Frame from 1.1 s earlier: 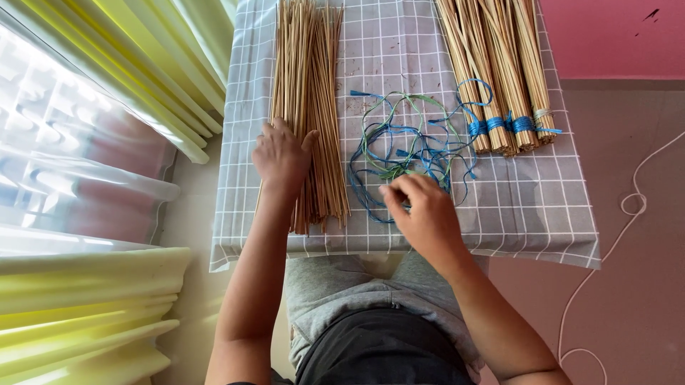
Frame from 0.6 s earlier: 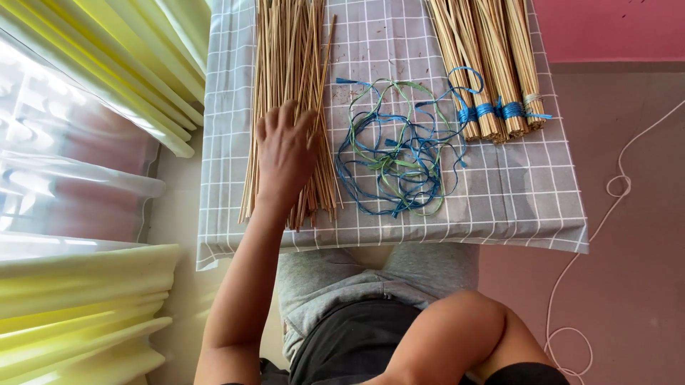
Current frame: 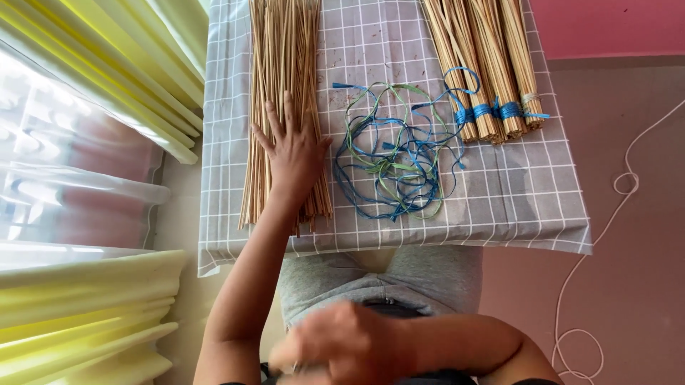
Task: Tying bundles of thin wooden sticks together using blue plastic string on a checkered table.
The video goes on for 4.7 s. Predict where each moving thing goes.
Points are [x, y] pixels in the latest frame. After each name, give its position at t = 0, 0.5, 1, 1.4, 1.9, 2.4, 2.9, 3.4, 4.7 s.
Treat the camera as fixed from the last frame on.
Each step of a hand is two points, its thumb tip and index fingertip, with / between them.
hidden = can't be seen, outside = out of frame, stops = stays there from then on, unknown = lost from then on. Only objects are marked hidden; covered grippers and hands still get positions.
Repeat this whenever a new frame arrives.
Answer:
left hand: [331, 135]/[312, 113] [291, 126]/[293, 109] [278, 128]/[268, 107] [274, 123]/[265, 103] [284, 125]/[263, 105] [306, 144]/[294, 122] [318, 145]/[315, 124] [341, 213]/[352, 198] [377, 234]/[387, 219]
right hand: [289, 320]/[276, 313] [301, 121]/[314, 122] [279, 117]/[305, 90] [301, 111]/[310, 91] [305, 112]/[314, 94] [303, 114]/[311, 95] [315, 106]/[315, 91] [540, 57]/[546, 60] [413, 161]/[403, 134]

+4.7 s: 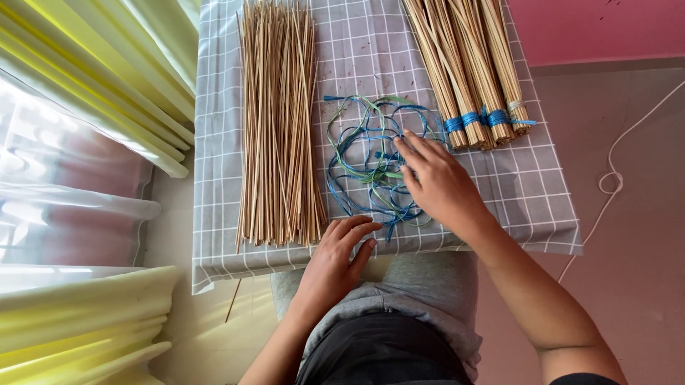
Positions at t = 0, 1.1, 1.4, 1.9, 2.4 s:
stick bundle tied with blue string: [455, 59] [472, 45] [514, 55] [354, 99] [306, 93]
left hand: [373, 242]/[382, 227] [374, 254]/[384, 244] [376, 253]/[385, 241] [372, 166]/[386, 122] [334, 106]/[350, 122]
right hand: [406, 169]/[395, 143] [493, 102]/[516, 83] [539, 129]/[563, 123] [413, 189]/[389, 197] [384, 192]/[376, 182]

